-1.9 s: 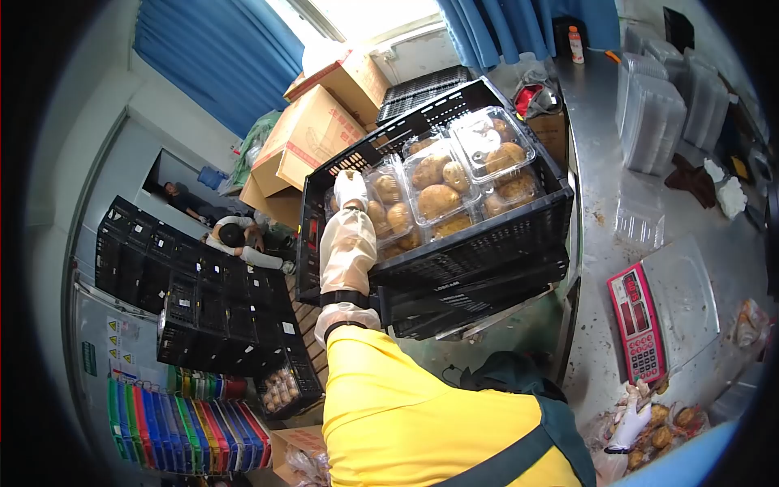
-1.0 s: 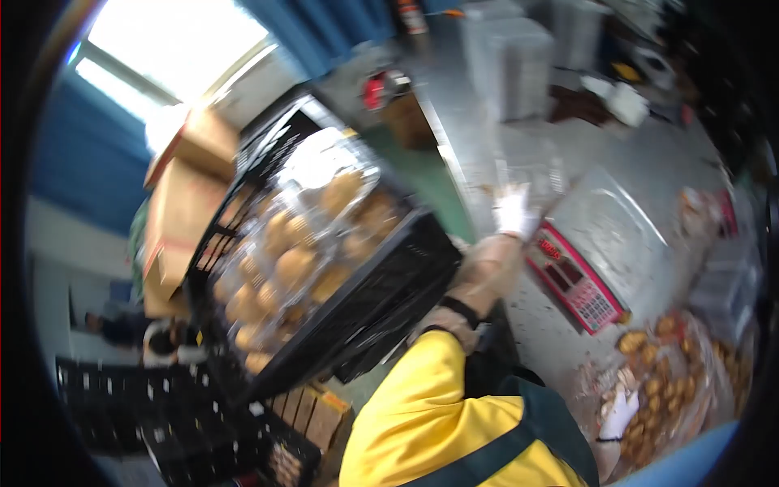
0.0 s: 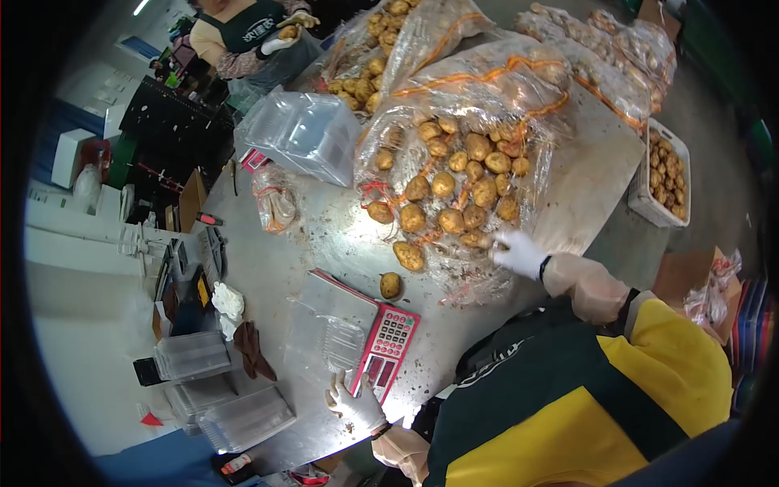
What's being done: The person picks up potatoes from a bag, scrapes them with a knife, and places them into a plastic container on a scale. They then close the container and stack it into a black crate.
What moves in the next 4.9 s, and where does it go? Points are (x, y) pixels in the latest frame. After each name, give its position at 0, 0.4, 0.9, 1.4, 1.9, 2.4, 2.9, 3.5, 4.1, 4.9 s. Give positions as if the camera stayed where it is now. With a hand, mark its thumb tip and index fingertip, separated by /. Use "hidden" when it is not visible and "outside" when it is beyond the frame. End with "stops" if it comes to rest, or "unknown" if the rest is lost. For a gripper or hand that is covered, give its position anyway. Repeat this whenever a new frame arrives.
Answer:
small knife: (489, 240) (562, 201) (509, 191) (519, 195) (501, 225) (583, 187) (617, 174) (496, 216) hidden hidden
round brown potato: (508, 209) (508, 209) (508, 209) (514, 207) (485, 239) (442, 279) (444, 284) (462, 278) (660, 171) hidden
left hand: (362, 378)/(343, 375) (443, 301)/(429, 284) (509, 307)/(502, 290) (466, 304)/(458, 293) (463, 256)/(453, 241) (459, 291)/(436, 265) (454, 299)/(439, 264) (438, 273)/(460, 260) (506, 264)/(511, 263) (464, 281)/(473, 278)
right hand: (493, 255)/(488, 243) (564, 222)/(567, 208) (508, 198)/(508, 189) (519, 212)/(525, 201) (504, 253)/(492, 218) (580, 206)/(577, 202) (617, 169)/(616, 168) (504, 255)/(499, 242) (672, 176)/(657, 169) (474, 202)/(485, 173)

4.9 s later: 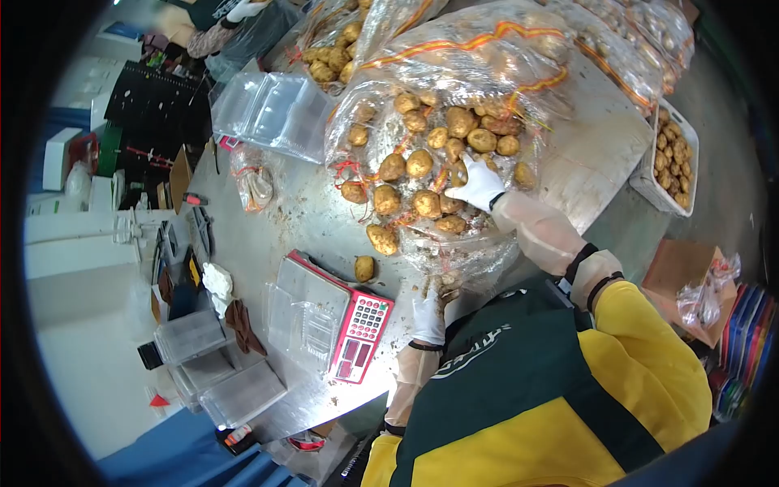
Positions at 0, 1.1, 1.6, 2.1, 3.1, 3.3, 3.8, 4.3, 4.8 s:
small knife: hidden hidden hidden hidden (424, 244) (414, 247) (438, 188) (409, 140) (384, 102)
large oval potato: (458, 174) (451, 240) (399, 265) (416, 282) (431, 303) (432, 310) (310, 343) stops
medium brown potato: (452, 202) (452, 202) (447, 195) (417, 180) (413, 263) (411, 270) (289, 327) (310, 312) (310, 312)
small brown potato: hidden hidden hidden hidden hidden hidden hidden (407, 122) (389, 125)
left hand: (434, 277)/(444, 272) (418, 265)/(396, 245) (390, 271)/(375, 251) (379, 263)/(391, 252) (384, 286)/(414, 273) (386, 291)/(401, 273) (285, 336)/(279, 329) (287, 328)/(280, 323) (348, 264)/(339, 255)
right hand: (450, 189)/(465, 155) (445, 236)/(429, 245) (439, 206)/(435, 190) (411, 163)/(414, 175) (412, 275)/(406, 257) (421, 289)/(408, 261) (439, 221)/(434, 219) (410, 117)/(412, 100) (383, 117)/(393, 119)

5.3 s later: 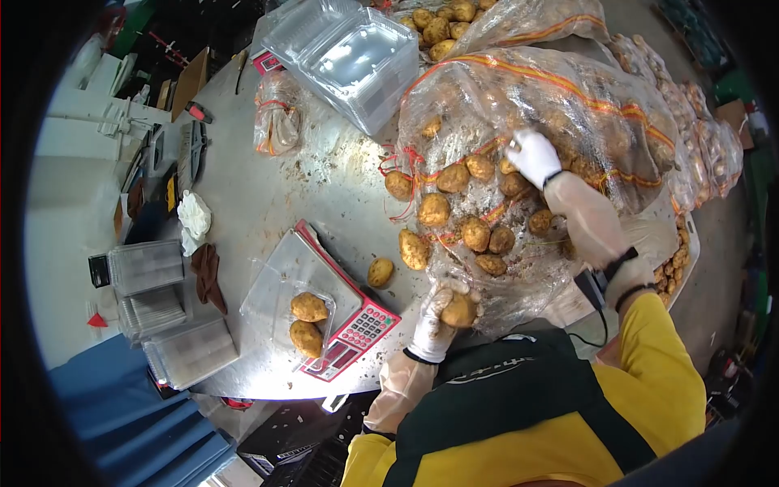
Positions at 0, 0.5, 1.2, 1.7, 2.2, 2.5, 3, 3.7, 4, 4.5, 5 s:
small knife: (493, 120) (495, 128) (460, 299) (468, 282) (457, 311) (469, 289) (477, 286) (472, 285) (462, 287) (464, 288) (410, 294)
small brown potato: (458, 309) (446, 308) (454, 329) (455, 372) (446, 377) (454, 371) (427, 372) (278, 355) (290, 345) (310, 329) (310, 329)
oblong yellow-brown potato: (510, 163) (489, 150) (459, 296) (446, 317) (448, 318) (463, 321) (431, 321) (304, 335) stops
left hand: (447, 291)/(461, 288) (437, 283)/(447, 275) (474, 328)/(442, 294) (456, 364)/(439, 320) (435, 367)/(434, 324) (429, 350)/(451, 326) (407, 357)/(405, 334) (250, 339)/(251, 327) (301, 317)/(282, 299) (241, 347)/(240, 338) (294, 358)/(272, 354)
right hand: (511, 148)/(513, 141) (497, 156)/(491, 140) (456, 335)/(463, 299) (473, 329)/(473, 306) (467, 353)/(469, 325) (466, 337)/(462, 313) (473, 327)/(470, 318) (470, 323)/(467, 319) (467, 325)/(462, 321) (468, 324)/(465, 322) (420, 322)/(416, 317)

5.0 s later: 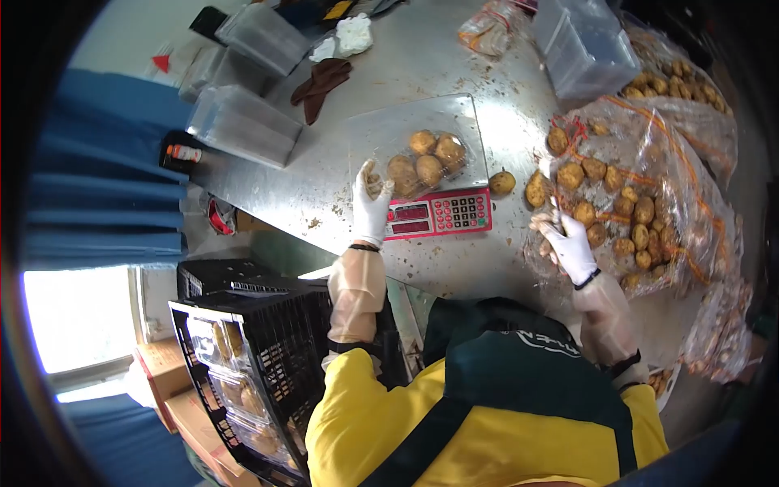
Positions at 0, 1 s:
small knife: (553, 198) (523, 158)
left hand: (391, 181)/(370, 162) (399, 193)/(398, 191)
right hand: (543, 225)/(538, 221) (516, 177)/(514, 177)

